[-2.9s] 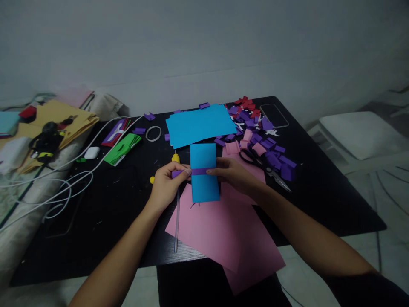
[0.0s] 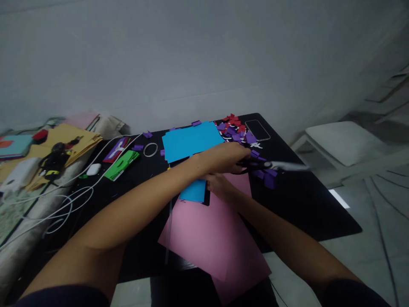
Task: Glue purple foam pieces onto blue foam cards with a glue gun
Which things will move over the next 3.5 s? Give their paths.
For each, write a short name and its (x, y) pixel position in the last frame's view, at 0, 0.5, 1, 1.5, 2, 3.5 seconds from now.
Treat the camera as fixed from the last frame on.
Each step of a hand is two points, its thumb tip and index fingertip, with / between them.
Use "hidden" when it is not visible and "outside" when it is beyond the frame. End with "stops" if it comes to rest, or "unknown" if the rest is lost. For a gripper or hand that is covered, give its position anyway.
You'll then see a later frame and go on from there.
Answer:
blue foam card with purple strip: hidden (195, 182) (200, 168) (199, 170) (198, 196) (211, 170)
black-handled scissors: (268, 165) (225, 122) (168, 155) (152, 154) (154, 159) (143, 161)
left hand: (239, 167)/(245, 164) (236, 138)/(237, 140) (178, 169)/(174, 170) (169, 166)/(174, 170) (173, 164)/(181, 169) (163, 160)/(171, 166)

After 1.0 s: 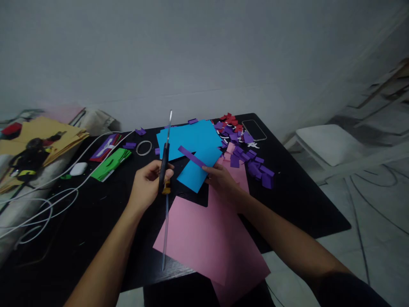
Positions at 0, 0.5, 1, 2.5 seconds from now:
blue foam card with purple strip: (199, 168) (198, 170) (198, 198) (210, 171)
black-handled scissors: (166, 153) (148, 152) (151, 158) (138, 161)
left hand: (176, 169)/(172, 170) (166, 166)/(171, 170) (171, 163)/(178, 169) (160, 160)/(168, 166)
right hand: (201, 166)/(199, 157) (200, 168)/(198, 160) (202, 195)/(190, 188) (209, 168)/(200, 161)

